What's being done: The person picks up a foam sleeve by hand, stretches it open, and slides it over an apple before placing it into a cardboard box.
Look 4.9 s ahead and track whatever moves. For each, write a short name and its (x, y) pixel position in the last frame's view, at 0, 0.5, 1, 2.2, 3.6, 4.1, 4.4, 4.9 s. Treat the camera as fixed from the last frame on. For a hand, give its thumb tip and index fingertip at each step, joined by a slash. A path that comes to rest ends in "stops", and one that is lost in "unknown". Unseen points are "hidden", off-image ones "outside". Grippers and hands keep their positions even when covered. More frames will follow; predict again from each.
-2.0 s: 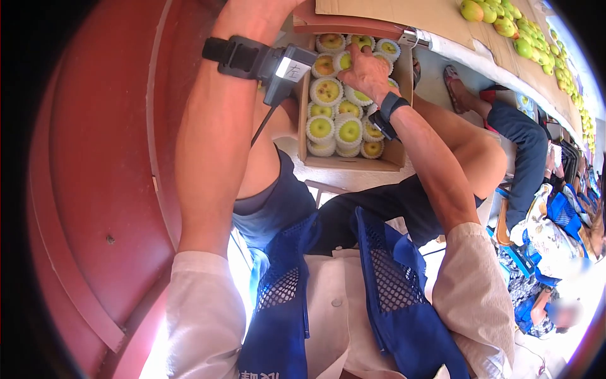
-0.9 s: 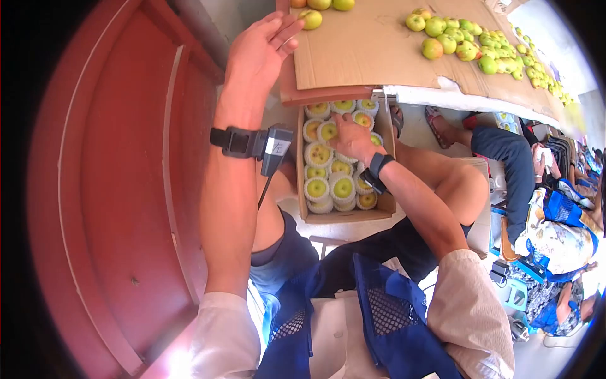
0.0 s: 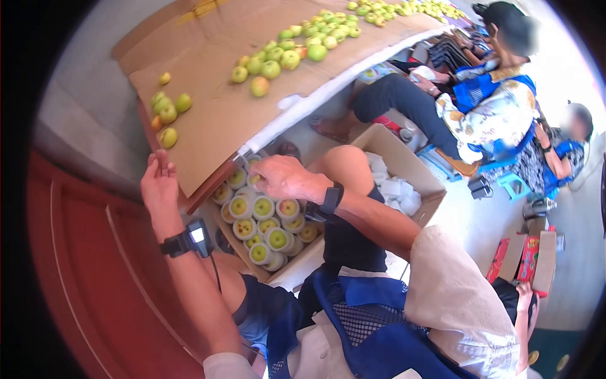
left hand: (155, 161)/(153, 155) (172, 147)/(171, 138) (183, 141)/(181, 131) (191, 140)/(187, 129) (174, 151)/(172, 143) (178, 149)/(178, 141) stops
right hand: (260, 186)/(257, 175) (312, 149)/(317, 136) (307, 162)/(311, 163) (309, 172)/(316, 168) (369, 217)/(372, 204) (371, 209)/(370, 203) (384, 208)/(383, 206) (396, 189)/(397, 180)

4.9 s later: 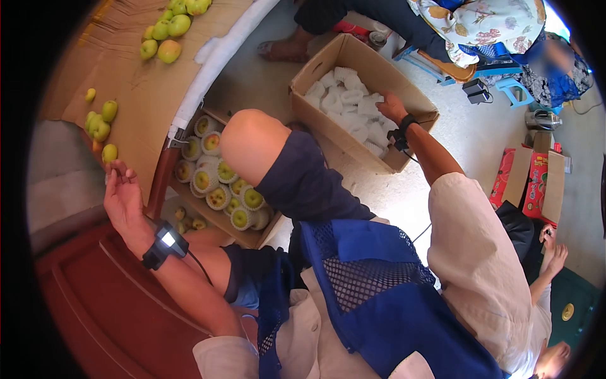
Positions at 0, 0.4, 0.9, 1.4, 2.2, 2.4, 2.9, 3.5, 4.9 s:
white foam net sleeve: hidden hidden hidden hidden (370, 98) (370, 99) (363, 102) (338, 29) (178, 175)
white foam net sleeve: hidden hidden hidden hidden hidden hidden (371, 123) (346, 64) (238, 184)
white foam net sleeve: hidden hidden hidden hidden hidden hidden hidden (314, 36) (224, 196)
left hand: (112, 173)/(110, 161) (113, 171)/(111, 162) (113, 169)/(112, 158) (113, 169)/(109, 160) (107, 176)/(105, 165) (108, 175)/(105, 165) (107, 174)/(104, 163) (104, 176)/(101, 169) (100, 201)/(97, 193)
right hand: (377, 104)/(376, 92) (370, 121)/(372, 115) (341, 118)/(352, 97) (339, 131)/(344, 116) (370, 101)/(363, 98) (367, 101)/(362, 102) (361, 97)/(356, 102) (345, 24)/(325, 30) (179, 176)/(182, 174)

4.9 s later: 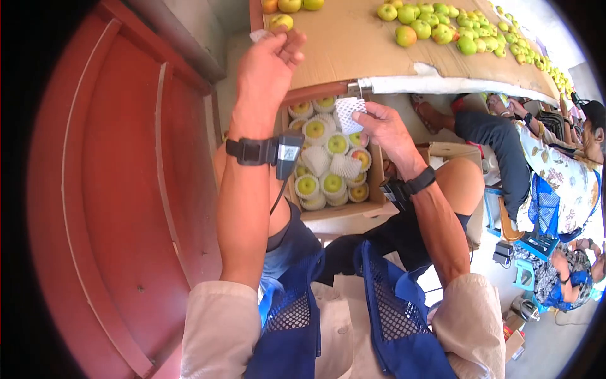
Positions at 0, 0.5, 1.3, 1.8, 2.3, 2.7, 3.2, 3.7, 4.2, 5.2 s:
white foam net sleeve: (350, 114) (381, 55) (375, 59) (372, 71) (370, 64) (363, 81) (396, 62) (387, 65) (373, 73) (362, 59)
left hand: (282, 37)/(287, 29) (365, 64)/(364, 47) (355, 60)/(359, 52) (347, 53)/(357, 49) (343, 50)/(350, 40) (336, 50)/(339, 42) (385, 73)/(368, 64) (364, 57)/(365, 56) (351, 45)/(352, 46) (362, 47)/(366, 45)
right hand: (355, 116)/(351, 116) (389, 56)/(380, 54) (390, 63)/(379, 64) (406, 61)/(393, 65) (380, 72)/(377, 62) (379, 80)/(370, 62) (412, 59)/(405, 58) (415, 59)/(408, 60) (383, 80)/(374, 64) (387, 69)/(395, 62)

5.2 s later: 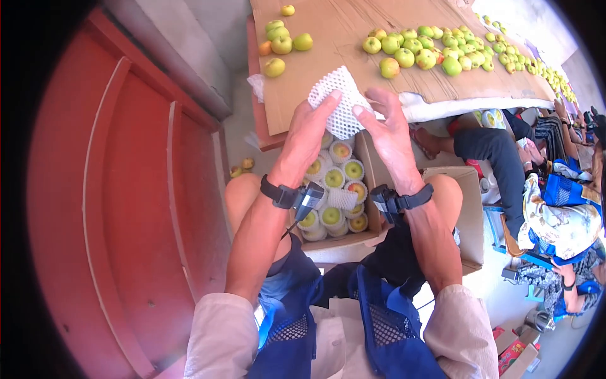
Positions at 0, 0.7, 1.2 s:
white foam net sleeve: (339, 102) (337, 117) (337, 117)
left hand: (335, 92)/(342, 88) (339, 92)/(352, 95) (340, 101)/(350, 98)
right hand: (362, 109)/(371, 100) (351, 126)/(350, 110) (349, 123)/(334, 125)

